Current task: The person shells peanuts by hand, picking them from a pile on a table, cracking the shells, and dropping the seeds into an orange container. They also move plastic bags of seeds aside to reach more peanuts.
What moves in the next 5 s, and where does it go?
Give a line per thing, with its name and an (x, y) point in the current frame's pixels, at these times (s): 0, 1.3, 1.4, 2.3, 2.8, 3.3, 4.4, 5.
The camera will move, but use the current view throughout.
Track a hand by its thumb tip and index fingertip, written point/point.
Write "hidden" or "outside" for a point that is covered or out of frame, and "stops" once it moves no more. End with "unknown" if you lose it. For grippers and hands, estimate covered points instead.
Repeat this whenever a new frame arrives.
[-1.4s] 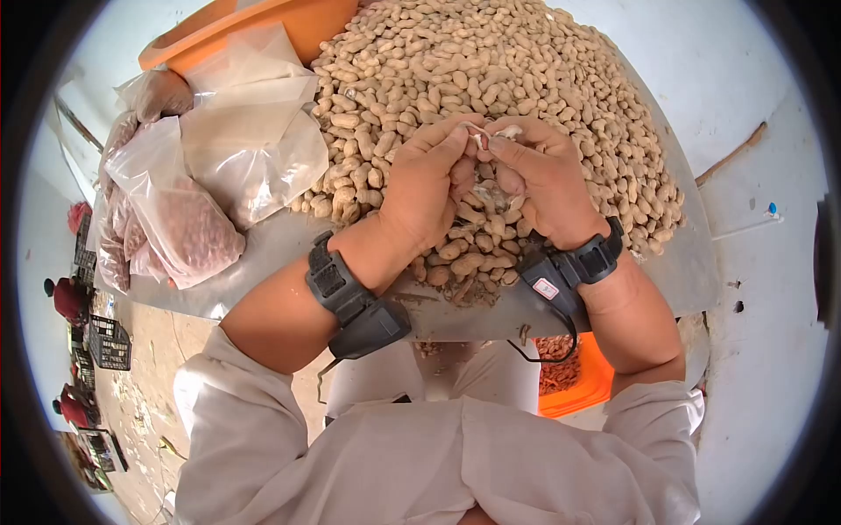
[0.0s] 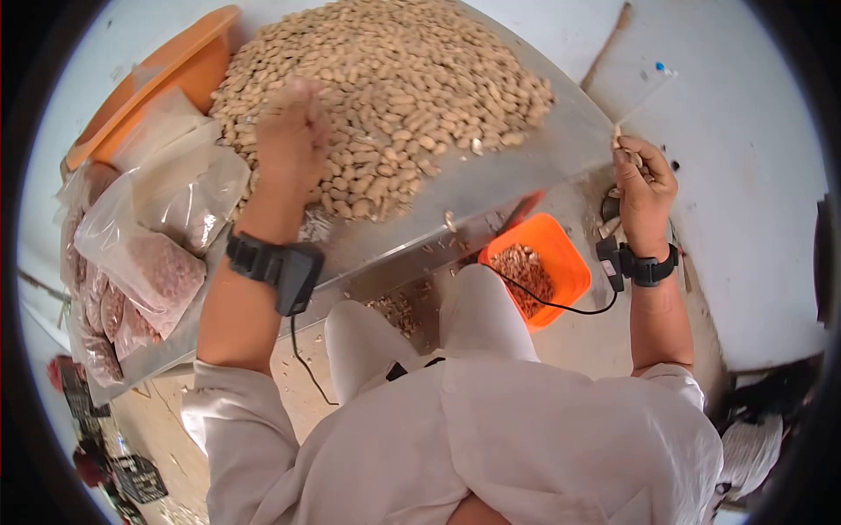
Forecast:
left hand: (301, 83)/(320, 87) (104, 198)/(100, 201) (106, 204)/(105, 206) (354, 234)/(360, 202) (359, 186)/(374, 161) (361, 222)/(374, 199) (385, 174)/(386, 159) (413, 163)/(420, 151)
right hand: (618, 155)/(616, 142) (561, 296)/(565, 295) (562, 292)/(565, 292) (448, 227)/(438, 206) (409, 216)/(398, 191) (415, 205)/(406, 181) (495, 154)/(478, 145) (525, 143)/(514, 139)

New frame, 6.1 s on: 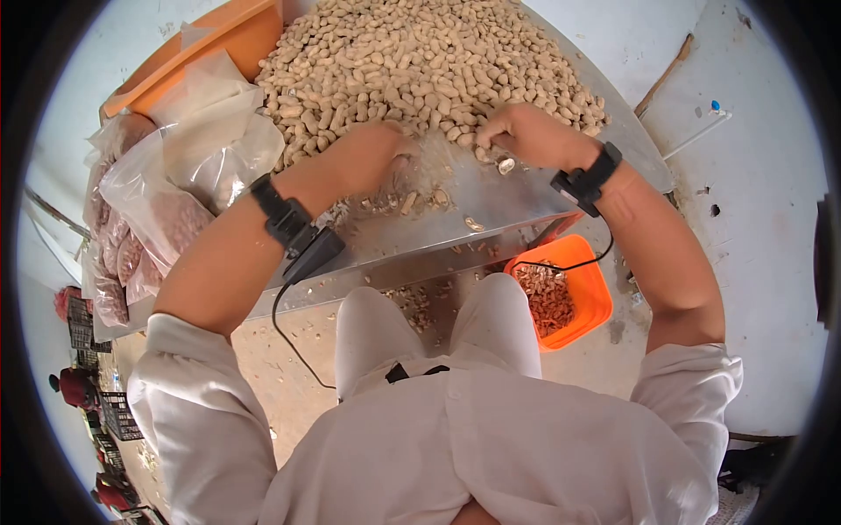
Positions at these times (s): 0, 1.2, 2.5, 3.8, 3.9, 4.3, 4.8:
bunch of peanut shell scraps: (401, 202) (420, 203) (366, 208) hidden hidden hidden hidden
peanut pod: hidden hidden hidden hidden hidden (582, 130) (539, 167)
left hand: (398, 163)/(411, 153) (304, 215)/(318, 194) (330, 220)/(341, 205) (332, 183)/(336, 161) (346, 189)/(353, 166) (380, 209)/(383, 188) (414, 247)/(416, 216)
right hand: (499, 142)/(485, 143) (459, 218)/(442, 183) (399, 229)/(394, 219) (663, 207)/(663, 209) (639, 167)/(642, 160) (582, 135)/(579, 131) (558, 167)/(542, 148)

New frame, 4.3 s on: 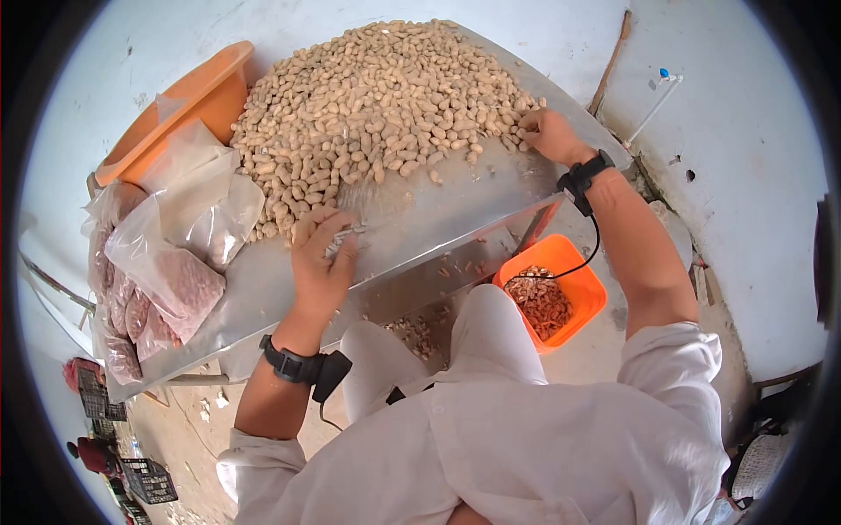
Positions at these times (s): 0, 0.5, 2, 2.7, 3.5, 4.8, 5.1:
peanut pod: (524, 131) (476, 172) (418, 305) (422, 295) (412, 286) hidden hidden
left hand: (350, 238)/(350, 219) (382, 263)/(377, 236) (438, 303)/(444, 300) (413, 290)/(420, 305) (396, 289)/(412, 291) (406, 293)/(421, 292) (394, 300)/(409, 298)
right hand: (525, 136)/(522, 133) (492, 168)/(475, 155) (423, 298)/(421, 305) (421, 317)/(407, 303) (418, 300)/(404, 274) (577, 212)/(578, 195) (534, 152)/(521, 137)

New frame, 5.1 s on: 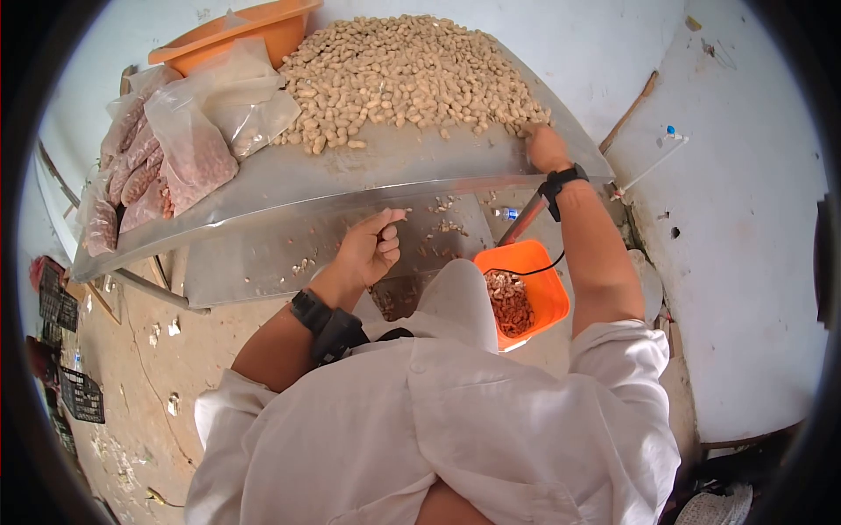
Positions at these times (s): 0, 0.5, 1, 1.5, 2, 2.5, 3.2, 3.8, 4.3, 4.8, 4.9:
peanut pod: hidden (530, 129) (419, 170) (419, 195) (410, 186) (415, 189) (397, 199) hidden hidden hidden hidden
left hand: (387, 209)/(400, 214) (395, 209)/(405, 214) (410, 174)/(417, 170) (429, 204)/(437, 204) (409, 183)/(416, 195) (401, 187)/(416, 196) (393, 195)/(398, 194) (396, 206)/(407, 202) (389, 217)/(399, 217) (383, 222)/(392, 223) (386, 224)/(395, 225)
right hand: (530, 140)/(522, 127) (530, 138)/(530, 133) (426, 180)/(427, 175) (418, 183)/(415, 196) (413, 198)/(401, 180) (413, 198)/(407, 182) (409, 204)/(391, 183) (538, 233)/(537, 228) (480, 116)/(474, 108) (454, 114)/(446, 105) (459, 117)/(451, 111)

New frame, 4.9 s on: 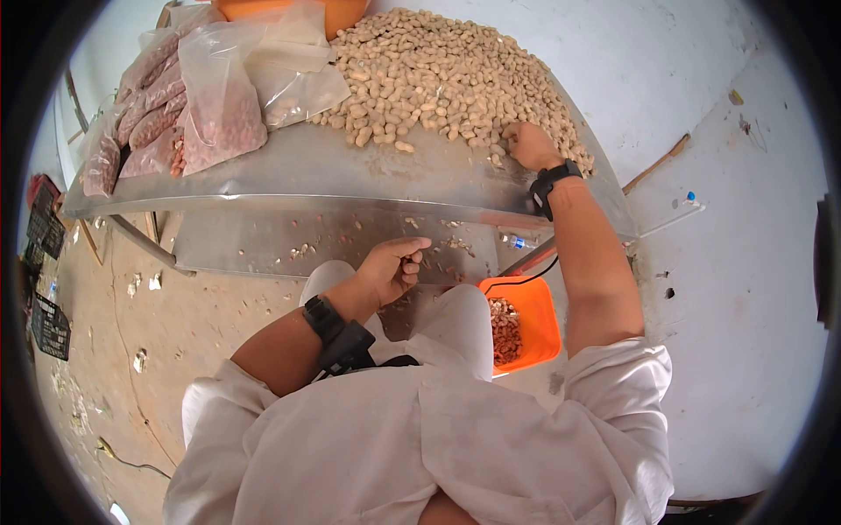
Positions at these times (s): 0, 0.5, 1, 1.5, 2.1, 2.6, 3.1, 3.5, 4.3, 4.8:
peanut pod: (507, 136) (465, 184) (442, 234) (446, 238) (443, 232) (455, 232) (461, 231) (467, 229) (442, 234) hidden
left hand: (420, 242)/(428, 244) (420, 219)/(431, 214) (438, 230)/(447, 231) (450, 240)/(450, 251) (442, 229)/(441, 243) (443, 226)/(446, 239) (446, 224)/(443, 233) (450, 220)/(453, 229) (425, 219)/(435, 227) (427, 226)/(439, 236)
right hand: (512, 145)/(506, 136) (471, 182)/(465, 161) (449, 242)/(441, 226) (452, 250)/(442, 234) (449, 234)/(437, 223) (450, 240)/(445, 227) (454, 231)/(452, 223) (480, 218)/(480, 210) (438, 241)/(435, 231) (557, 290)/(557, 287)

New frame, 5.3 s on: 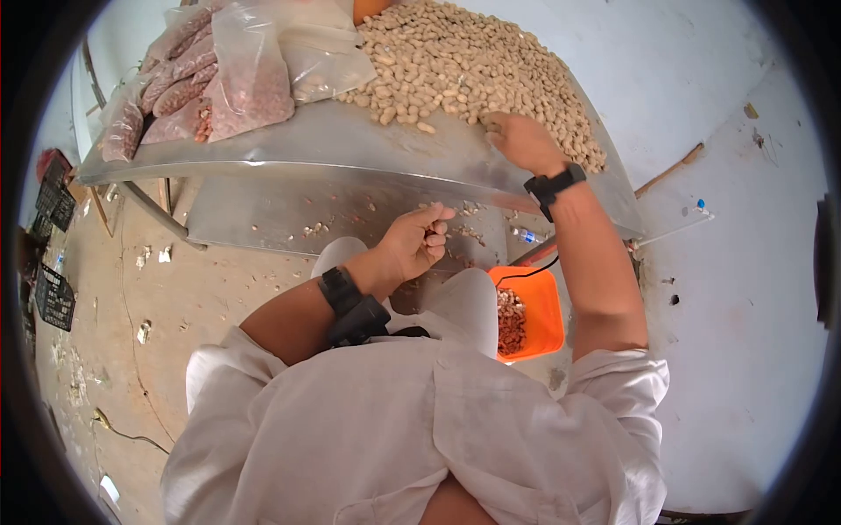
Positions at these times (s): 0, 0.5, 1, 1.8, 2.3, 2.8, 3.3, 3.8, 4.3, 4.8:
peanut pod: (488, 123) (515, 132) (480, 191) (482, 198) (488, 205) (481, 195) (472, 177) (471, 198) (479, 197) (477, 201)
left hand: (437, 204)/(449, 214) (448, 188)/(458, 192) (476, 192)/(487, 190) (490, 212)/(479, 217) (490, 213)/(490, 222) (486, 207)/(491, 211) (476, 183)/(479, 191) (470, 196)/(474, 203) (466, 184)/(475, 196) (452, 189)/(461, 194)
right hand: (492, 136)/(496, 130) (506, 136)/(508, 138) (489, 199)/(487, 191) (492, 195)/(473, 196) (501, 190)/(471, 183) (490, 185)/(473, 196) (474, 179)/(461, 176) (472, 217)/(456, 186) (472, 207)/(471, 187) (465, 206)/(469, 195)

